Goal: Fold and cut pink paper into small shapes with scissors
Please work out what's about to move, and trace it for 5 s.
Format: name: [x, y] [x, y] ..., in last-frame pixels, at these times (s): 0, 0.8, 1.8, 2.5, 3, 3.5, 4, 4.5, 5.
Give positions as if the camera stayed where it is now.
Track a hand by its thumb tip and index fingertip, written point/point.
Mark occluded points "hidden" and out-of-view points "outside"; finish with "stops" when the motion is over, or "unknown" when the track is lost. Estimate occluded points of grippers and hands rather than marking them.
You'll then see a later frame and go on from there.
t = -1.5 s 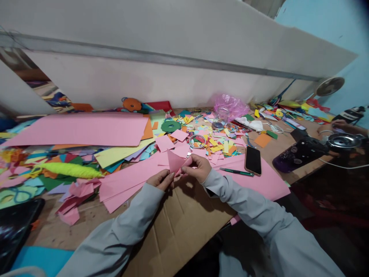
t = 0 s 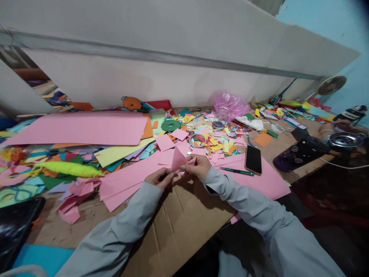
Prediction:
small folded pink paper: [178, 160] [175, 163] [181, 162] [181, 165] [184, 168] [183, 166] [180, 169] stops
left hand: [177, 173]/[174, 177] [175, 173]/[174, 177] [175, 173]/[173, 181] [174, 170]/[175, 183] [176, 173]/[175, 185] [177, 172]/[172, 182] [173, 171]/[175, 184] stops

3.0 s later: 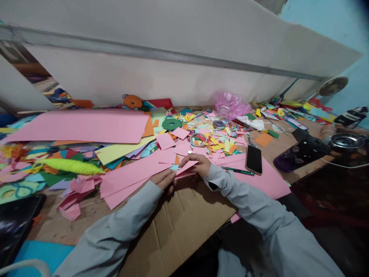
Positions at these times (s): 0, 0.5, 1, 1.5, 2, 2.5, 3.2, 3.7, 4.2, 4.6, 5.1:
small folded pink paper: [185, 167] [184, 165] [180, 167] [181, 168] [181, 168] [182, 166] [179, 163] [178, 164] [182, 164] [185, 164] [178, 162]
left hand: [177, 172]/[175, 184] [177, 171]/[173, 180] [174, 170]/[176, 182] [177, 174]/[175, 184] [179, 174]/[175, 184] [179, 172]/[178, 179] [171, 168]/[169, 176] [171, 168]/[168, 175] [176, 171]/[174, 176] [178, 174]/[177, 179] [175, 168]/[170, 178]
right hand: [183, 170]/[182, 166] [182, 169]/[181, 161] [183, 166]/[182, 160] [184, 167]/[182, 160] [183, 166]/[182, 161] [180, 170]/[179, 164] [182, 165]/[189, 161] [181, 166]/[188, 160] [179, 169]/[179, 167] [179, 169]/[180, 168] [182, 163]/[186, 160]

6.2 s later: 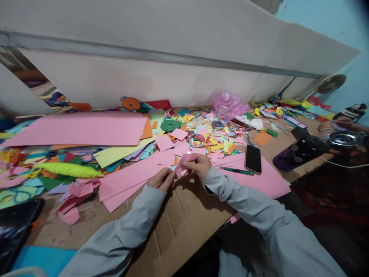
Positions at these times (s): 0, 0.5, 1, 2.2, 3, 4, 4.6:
right hand: [182, 164]/[183, 162] [182, 161]/[186, 162] [176, 171]/[179, 169] [181, 163]/[184, 163] [185, 158]/[188, 159] stops

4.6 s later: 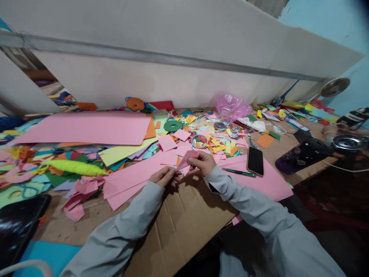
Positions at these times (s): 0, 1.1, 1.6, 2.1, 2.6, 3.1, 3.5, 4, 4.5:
small folded pink paper: [186, 160] [185, 165] [181, 163] [180, 175] [172, 172] [174, 172] [172, 173] [173, 174] [172, 171]
right hand: [188, 159]/[190, 159] [179, 173]/[180, 169] [184, 164]/[184, 159] [186, 170]/[178, 174] [181, 178]/[178, 176] [179, 175]/[184, 170] [178, 173]/[182, 175] [177, 175]/[181, 179] [181, 178]/[176, 177]

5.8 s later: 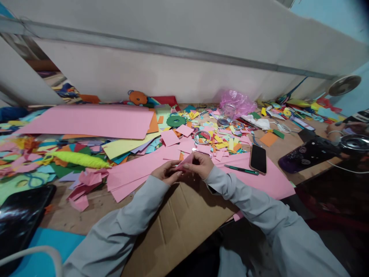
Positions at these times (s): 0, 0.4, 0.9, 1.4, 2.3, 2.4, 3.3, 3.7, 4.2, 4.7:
small folded pink paper: [184, 163] [185, 165] [185, 166] [184, 166] [182, 168] [182, 168] [179, 176] [180, 177] [178, 172] [179, 168]
left hand: [183, 171]/[182, 162] [181, 166]/[179, 171] [181, 166]/[178, 170] [180, 165]/[175, 173] [179, 165]/[178, 171] [180, 165]/[178, 170] [179, 167]/[173, 172] [181, 170]/[177, 174] stops
right hand: [182, 167]/[186, 165] [183, 167]/[186, 166] [182, 169]/[187, 168] [182, 168]/[185, 166] [178, 174]/[185, 175] [178, 175]/[185, 176] [183, 178]/[176, 177] [183, 182]/[179, 183] [181, 178]/[180, 177] [179, 173]/[182, 174]

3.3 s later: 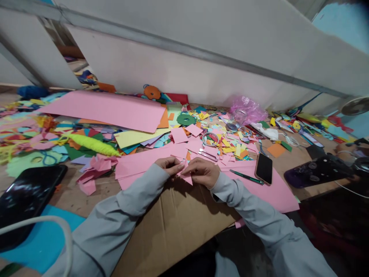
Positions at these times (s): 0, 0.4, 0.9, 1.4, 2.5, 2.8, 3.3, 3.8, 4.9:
small folded pink paper: [186, 174] [186, 176] [185, 170] [186, 166] [187, 165] [187, 166] [187, 163] [186, 161] [188, 165]
left hand: [187, 166]/[179, 170] [189, 168]/[183, 172] [188, 166]/[182, 170] [188, 165]/[183, 170] [189, 168]/[187, 169] [188, 166]/[185, 170] [187, 165]/[185, 167] [186, 161]/[182, 165] [188, 167]/[185, 172]
right hand: [190, 177]/[183, 175] [188, 180]/[184, 181] [188, 176]/[186, 175] [187, 171]/[188, 172] [188, 168]/[191, 170] [188, 168]/[191, 168] [191, 163]/[192, 166] stops

